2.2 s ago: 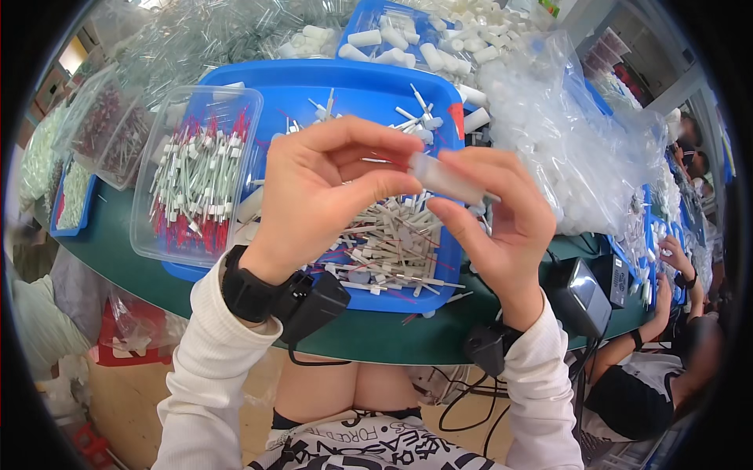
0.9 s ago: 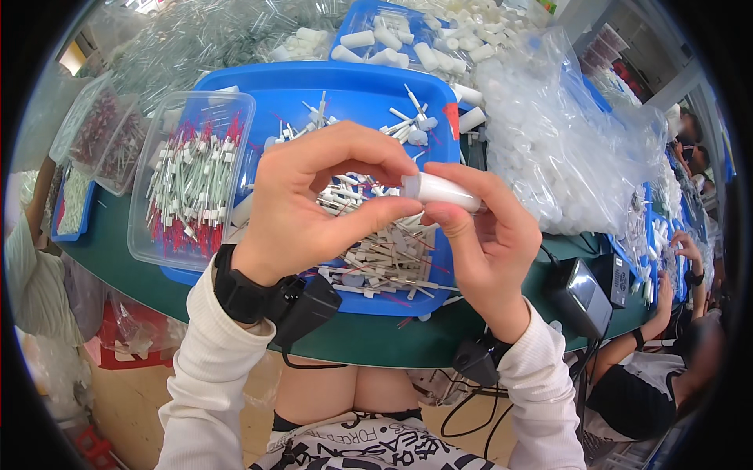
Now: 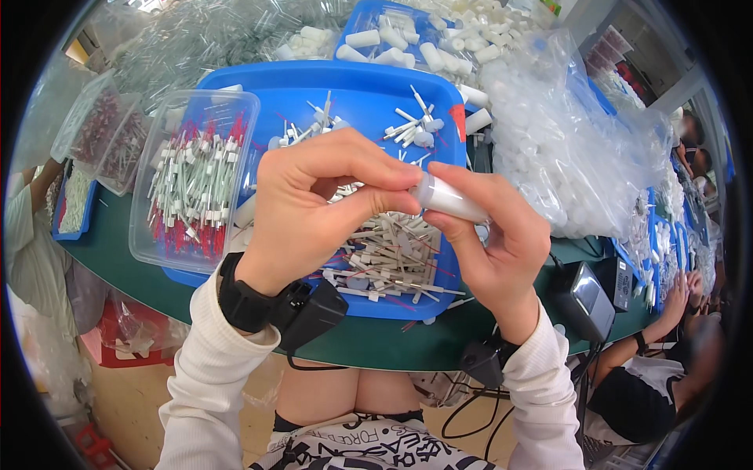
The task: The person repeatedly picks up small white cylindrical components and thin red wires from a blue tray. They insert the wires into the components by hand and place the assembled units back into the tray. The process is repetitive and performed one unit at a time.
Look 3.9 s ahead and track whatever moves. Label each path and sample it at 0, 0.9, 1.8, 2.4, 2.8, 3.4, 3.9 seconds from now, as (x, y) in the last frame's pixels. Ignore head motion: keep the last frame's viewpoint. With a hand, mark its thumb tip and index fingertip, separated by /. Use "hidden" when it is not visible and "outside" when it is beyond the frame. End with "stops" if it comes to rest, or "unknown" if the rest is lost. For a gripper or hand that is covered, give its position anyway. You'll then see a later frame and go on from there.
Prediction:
white cylinder unit with cap and red wires: (451, 200) (513, 200) (503, 223) (473, 205) (453, 223) (444, 235) (436, 233)
left hand: (398, 205)/(408, 182) (395, 155)/(413, 127) (404, 167)/(424, 164) (404, 171)/(419, 156) (427, 215)/(439, 185) (430, 243)/(452, 212) (436, 255)/(455, 207)
right hand: (429, 215)/(443, 171) (538, 167)/(509, 217) (503, 178)/(493, 247) (508, 170)/(446, 187) (477, 184)/(422, 217) (498, 173)/(396, 244) (464, 190)/(414, 224)

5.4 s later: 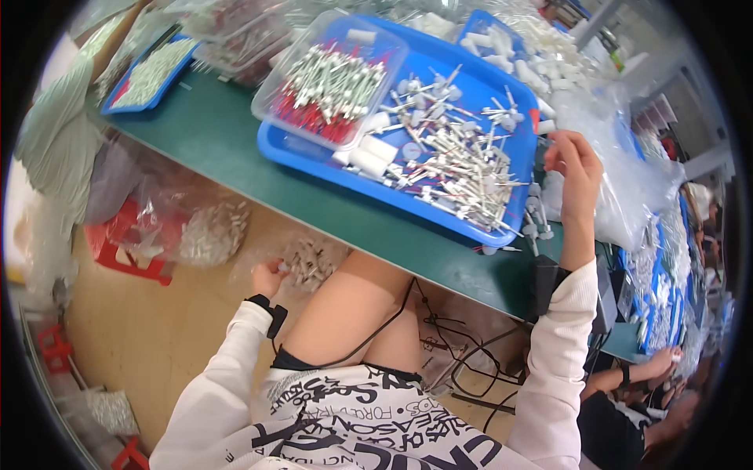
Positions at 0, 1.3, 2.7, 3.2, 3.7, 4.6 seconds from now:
white cylinder: hidden hidden (566, 70) (552, 123) (551, 137) (546, 140)
thin stem with round cap and red wires: hidden hidden (514, 88) (517, 103) (515, 103) (525, 124)
left hand: (287, 274)/(277, 261) (507, 93)/(513, 98) (497, 87)/(498, 83) (510, 101)/(507, 85) (508, 106)/(508, 86) (522, 135)/(525, 118)
right hand: (560, 135)/(552, 133) (521, 137)/(513, 119) (560, 77)/(571, 70) (547, 129)/(550, 113) (547, 146)/(549, 126) (539, 150)/(546, 133)

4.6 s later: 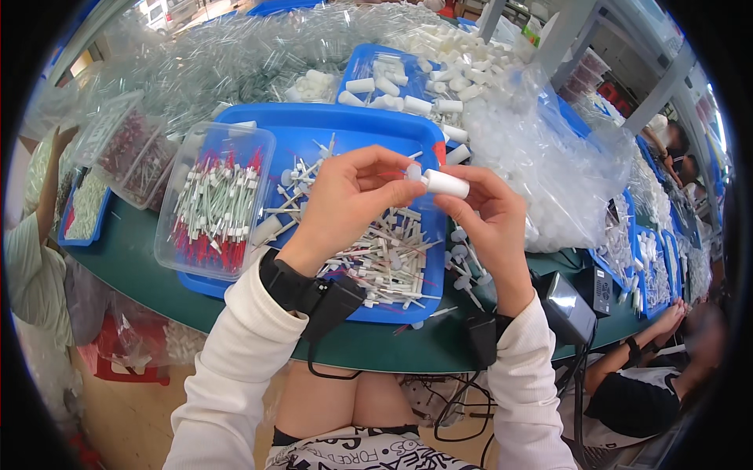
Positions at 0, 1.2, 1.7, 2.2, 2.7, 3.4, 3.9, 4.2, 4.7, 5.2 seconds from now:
white cylinder: (447, 183) (445, 185) (449, 183) (444, 193) (409, 166) (412, 175) (429, 177) (444, 191) (441, 197) (441, 197)
thin stem with round cap and red wires: (415, 176) (414, 179) (414, 176) (417, 188) (382, 165) (385, 173) (405, 171) (422, 185) (416, 192) (415, 190)
left hand: (413, 193)/(416, 168) (408, 195)/(415, 164) (408, 194)/(412, 164) (409, 204)/(420, 175) (404, 176)/(405, 154) (406, 174)/(409, 164) (401, 179)/(404, 160) (412, 195)/(422, 172) (397, 200)/(416, 183) (401, 204)/(412, 175)
right hand: (441, 200)/(445, 174) (448, 204)/(449, 173) (449, 200)/(454, 172) (448, 207)/(450, 180) (486, 175)/(482, 161) (455, 195)/(460, 167) (448, 199)/(452, 169) (442, 202)/(441, 175) (432, 207)/(437, 180) (428, 209)/(437, 184)

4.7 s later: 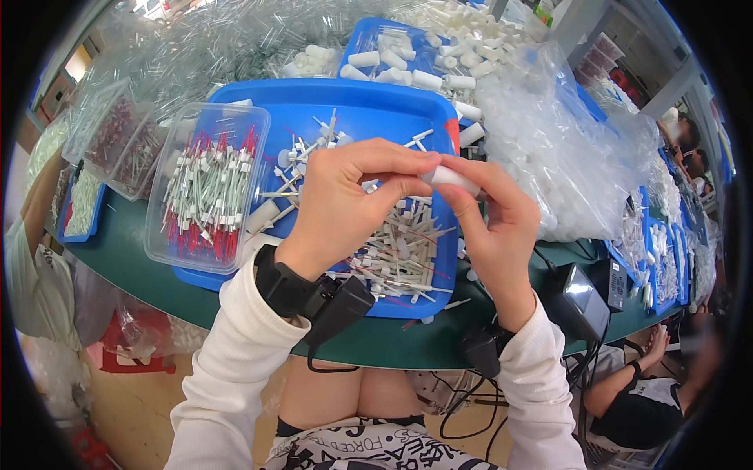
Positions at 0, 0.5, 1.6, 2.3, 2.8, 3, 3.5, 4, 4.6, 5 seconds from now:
white cylinder: (455, 180) (456, 180) (457, 184) (457, 182) (449, 180) (480, 192) (504, 196) (494, 202) (474, 209) (479, 207)
thin stem with round cap and red wires: (428, 174) (427, 171) (428, 178) (428, 171) (439, 166) (489, 169) (512, 184) (500, 189) (479, 181) (486, 183)
left hand: (406, 182)/(428, 164) (411, 187)/(424, 155) (408, 193)/(425, 162) (412, 186)/(418, 158) (420, 177)/(424, 117) (423, 168)/(411, 94) (419, 162)/(414, 114) (424, 163)/(425, 133) (421, 162)/(427, 140) (421, 162)/(429, 142)
right hand: (445, 191)/(451, 161) (442, 193)/(452, 165) (444, 194)/(445, 167) (443, 194)/(447, 160) (439, 198)/(439, 172) (500, 170)/(460, 193) (527, 169)/(506, 219) (509, 171)/(487, 226) (495, 162)/(463, 203) (499, 167)/(481, 208)

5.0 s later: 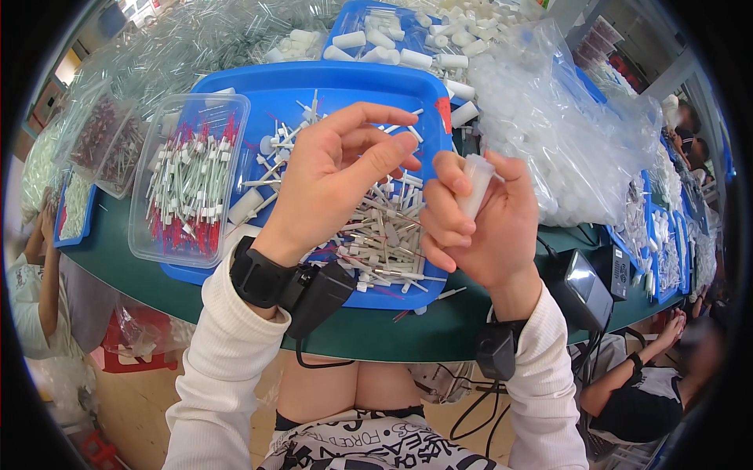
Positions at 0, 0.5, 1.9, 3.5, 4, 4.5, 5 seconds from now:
white cylinder: (473, 189) (477, 195) (438, 164) (254, 373) hidden hidden hidden
thin stem with round cap and red wires: (480, 163) (479, 172) (445, 150) (246, 371) hidden hidden hidden
left hand: (406, 141)/(416, 121) (425, 181)/(436, 143) (433, 190)/(423, 124) (253, 373)/(245, 358) (285, 344)/(274, 335) (341, 253)/(351, 222) (408, 203)/(389, 194)
right hand: (494, 145)/(474, 190) (490, 153)/(477, 204) (452, 160)/(406, 158) (259, 387)/(277, 350) (399, 342)/(378, 307) (420, 149)/(417, 131) (491, 112)/(476, 100)

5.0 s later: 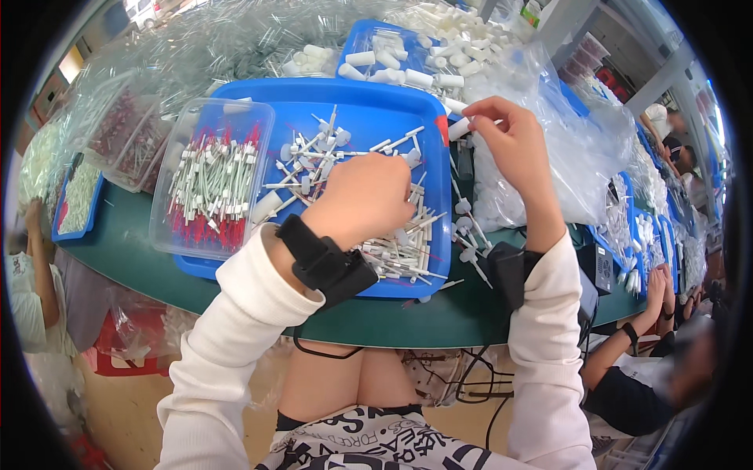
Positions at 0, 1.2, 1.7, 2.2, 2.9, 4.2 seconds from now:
thin stem with round cap and red wires: hidden (387, 122) (367, 102) (380, 117) (404, 153) (404, 155)
white cylinder: hidden hidden (449, 88) (448, 180) (463, 170) (439, 165)
left hand: (409, 204)/(392, 197) (385, 133)/(392, 129) (366, 116)/(378, 104) (375, 137)/(373, 112) (390, 165)/(403, 139) (399, 170)/(386, 152)
right hand: (481, 125)/(469, 115) (457, 71)/(464, 66) (438, 98)/(439, 87) (426, 187)/(442, 177) (444, 186)/(441, 151) (446, 187)/(450, 155)

